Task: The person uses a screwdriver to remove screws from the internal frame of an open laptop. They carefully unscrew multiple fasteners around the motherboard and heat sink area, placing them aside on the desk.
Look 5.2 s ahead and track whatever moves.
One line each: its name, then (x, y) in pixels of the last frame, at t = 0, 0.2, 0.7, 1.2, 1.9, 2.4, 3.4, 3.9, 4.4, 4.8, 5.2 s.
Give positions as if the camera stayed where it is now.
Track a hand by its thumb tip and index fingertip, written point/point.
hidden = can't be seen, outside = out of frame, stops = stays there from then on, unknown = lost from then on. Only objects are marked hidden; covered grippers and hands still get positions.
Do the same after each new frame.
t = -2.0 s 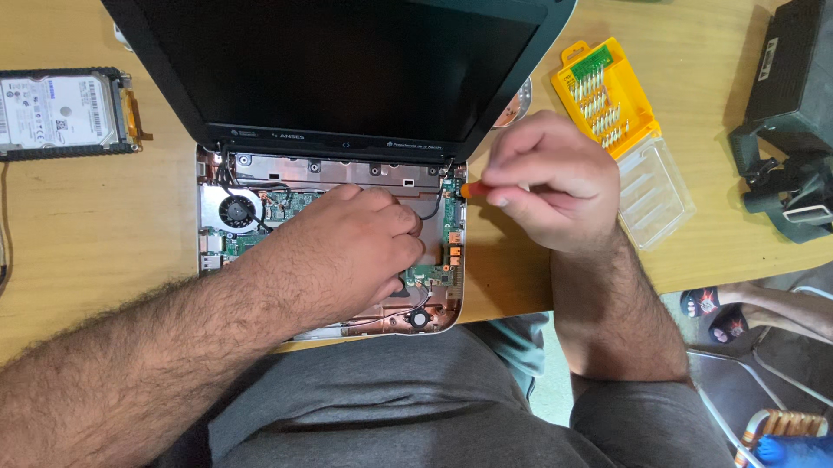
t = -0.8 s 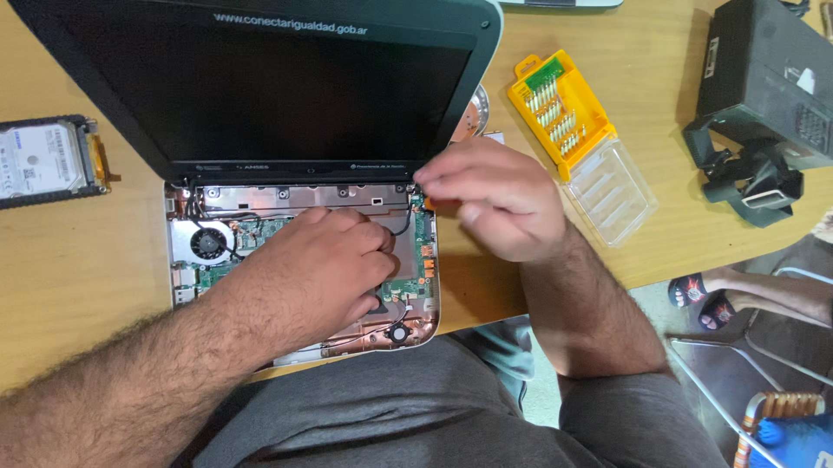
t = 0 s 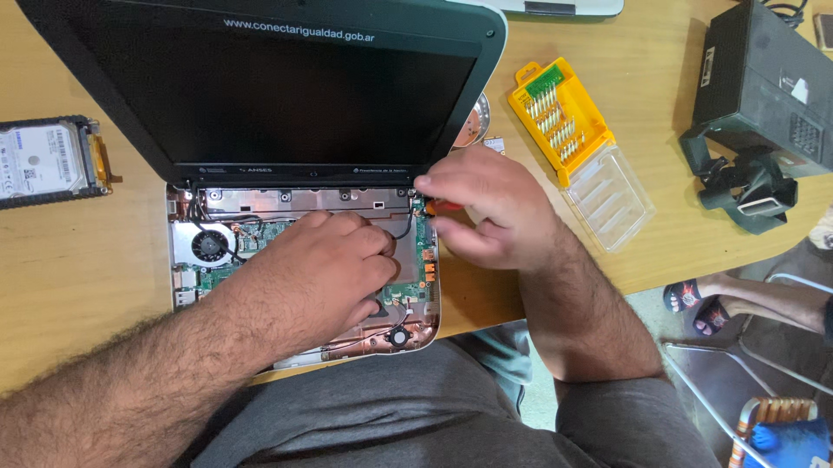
red and orange screwdriver: (445, 207) (451, 204) (458, 213) (468, 211) (462, 235) (443, 276) (531, 127) (588, 139) (498, 286) (457, 327) (467, 333)
left hand: (367, 312)/(381, 281) (367, 312)/(385, 276) (366, 316)/(386, 276) (370, 314)/(379, 278) (395, 263)/(385, 253) (403, 266)/(400, 266) (375, 315)/(381, 283) (367, 318)/(377, 288) (382, 307)/(381, 283) stops
right hand: (430, 219)/(417, 185) (440, 204)/(420, 181) (448, 221)/(425, 186) (435, 213)/(444, 196) (447, 248)/(453, 223) (406, 286)/(411, 260) (503, 113)/(502, 112) (563, 108)/(557, 124) (495, 290)/(505, 277) (446, 331)/(451, 320) (446, 331)/(453, 330)

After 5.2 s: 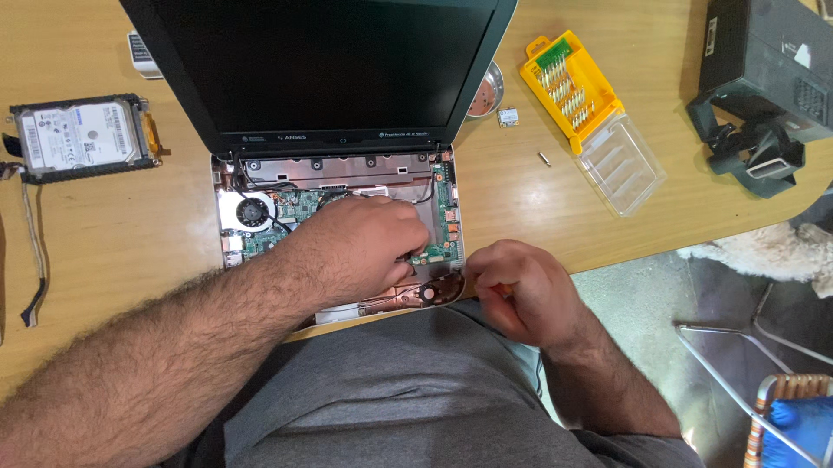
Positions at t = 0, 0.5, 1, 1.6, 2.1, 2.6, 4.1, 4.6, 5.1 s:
red and orange screwdriver: (492, 286) (480, 280) (477, 273) (454, 267) (445, 261) (441, 266) (448, 265) (452, 254) (449, 262)
left hand: (404, 267)/(412, 249) (402, 259)/(408, 253) (403, 263)/(408, 251) (407, 267)/(408, 249) (409, 264)/(412, 251) (409, 268)/(409, 250) (448, 279)/(444, 253) (443, 268)/(432, 250) (440, 263)/(433, 250)
right hand: (471, 286)/(478, 283) (453, 279)/(463, 272) (449, 270)/(462, 263) (453, 276)/(457, 252) (474, 255)/(460, 257) (466, 268)/(451, 262) (453, 269)/(446, 249) (458, 259)/(461, 235) (463, 269)/(448, 246)

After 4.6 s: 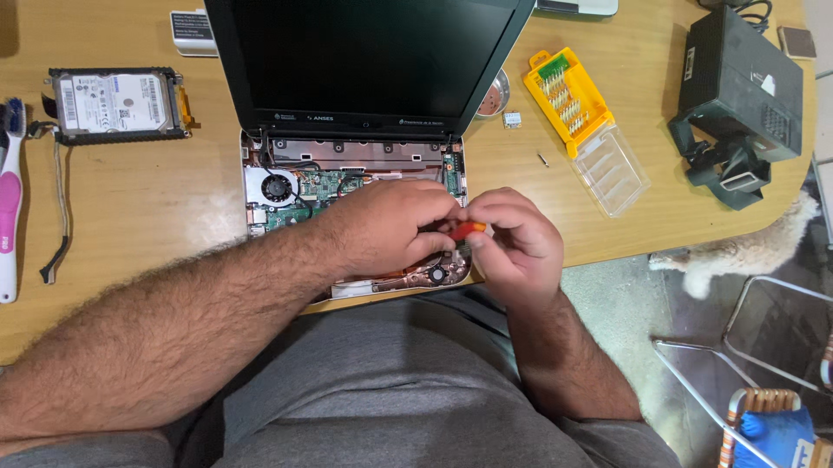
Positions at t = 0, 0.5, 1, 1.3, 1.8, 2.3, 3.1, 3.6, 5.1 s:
red and orange screwdriver: (465, 231) (463, 237) (459, 238) (475, 240) (497, 231) (491, 243) (535, 131) (533, 113) (495, 151)
small green L-shaped circuit board: (454, 185) (454, 185) (454, 185) (454, 185) (454, 185) (454, 185) (454, 185) (454, 185) (305, 255)
left hand: (454, 246)/(444, 230) (450, 243)/(444, 232) (425, 201)/(428, 199) (422, 208)/(428, 205) (443, 237)/(436, 235) (454, 242)/(447, 243) (441, 223)/(442, 219) (429, 255)/(418, 231) (292, 289)/(289, 264)
right hand: (470, 235)/(473, 214) (476, 243)/(462, 222) (456, 242)/(462, 221) (473, 245)/(484, 221) (503, 241)/(528, 220) (459, 247)/(463, 225) (516, 125)/(520, 122) (515, 104)/(517, 96) (473, 161)/(473, 151)

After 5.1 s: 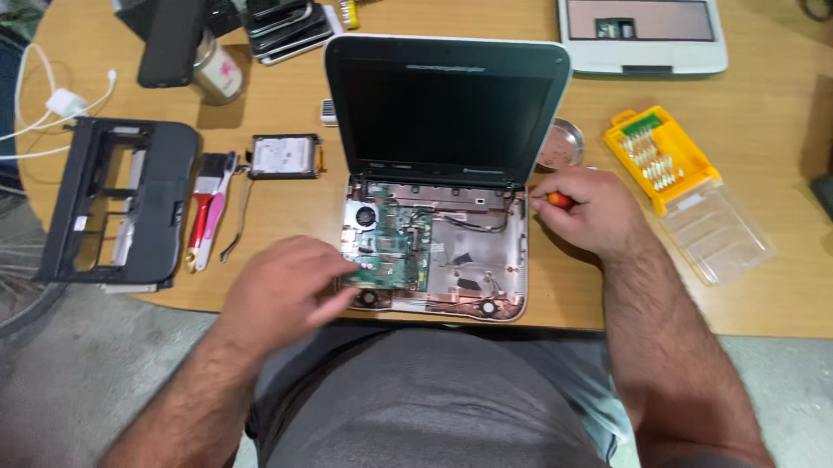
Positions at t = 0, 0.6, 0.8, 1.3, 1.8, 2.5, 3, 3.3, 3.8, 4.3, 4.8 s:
red and orange screwdriver: (557, 199) (568, 193) (568, 190) (581, 192) (542, 210) (469, 241) (490, 265) (470, 243) (428, 196) (416, 215) (409, 234)
small green L-shaped circuit board: (370, 264) (307, 244) (312, 236) (299, 241) stops
thick black display cable: (479, 227) (479, 227) (479, 227) (479, 227) (479, 227) (452, 231) (462, 257) (427, 243) (393, 231) (393, 231) hidden
thin antenna wires: (384, 199) (384, 199) (384, 199) (384, 199) (392, 207) (383, 210) (357, 214) (324, 265) (325, 260) (317, 269) (316, 272)
left hand: (357, 289)/(358, 269) (284, 274)/(284, 255) (287, 267)/(288, 247) (299, 258)/(295, 226) (371, 223)/(382, 213) (363, 205)/(363, 203) (338, 197)/(344, 203) (340, 204)/(345, 212) (346, 210)/(343, 208) (352, 212)/(348, 208) (352, 215)/(346, 216)
right hand: (535, 207)/(534, 198) (543, 194)/(543, 185) (546, 189)/(545, 182) (555, 188)/(554, 182) (517, 212)/(521, 206) (461, 244)/(447, 223) (488, 267)/(466, 259) (460, 244)/(445, 235) (423, 213)/(413, 180) (413, 223)/(404, 215) (406, 244)/(393, 241)

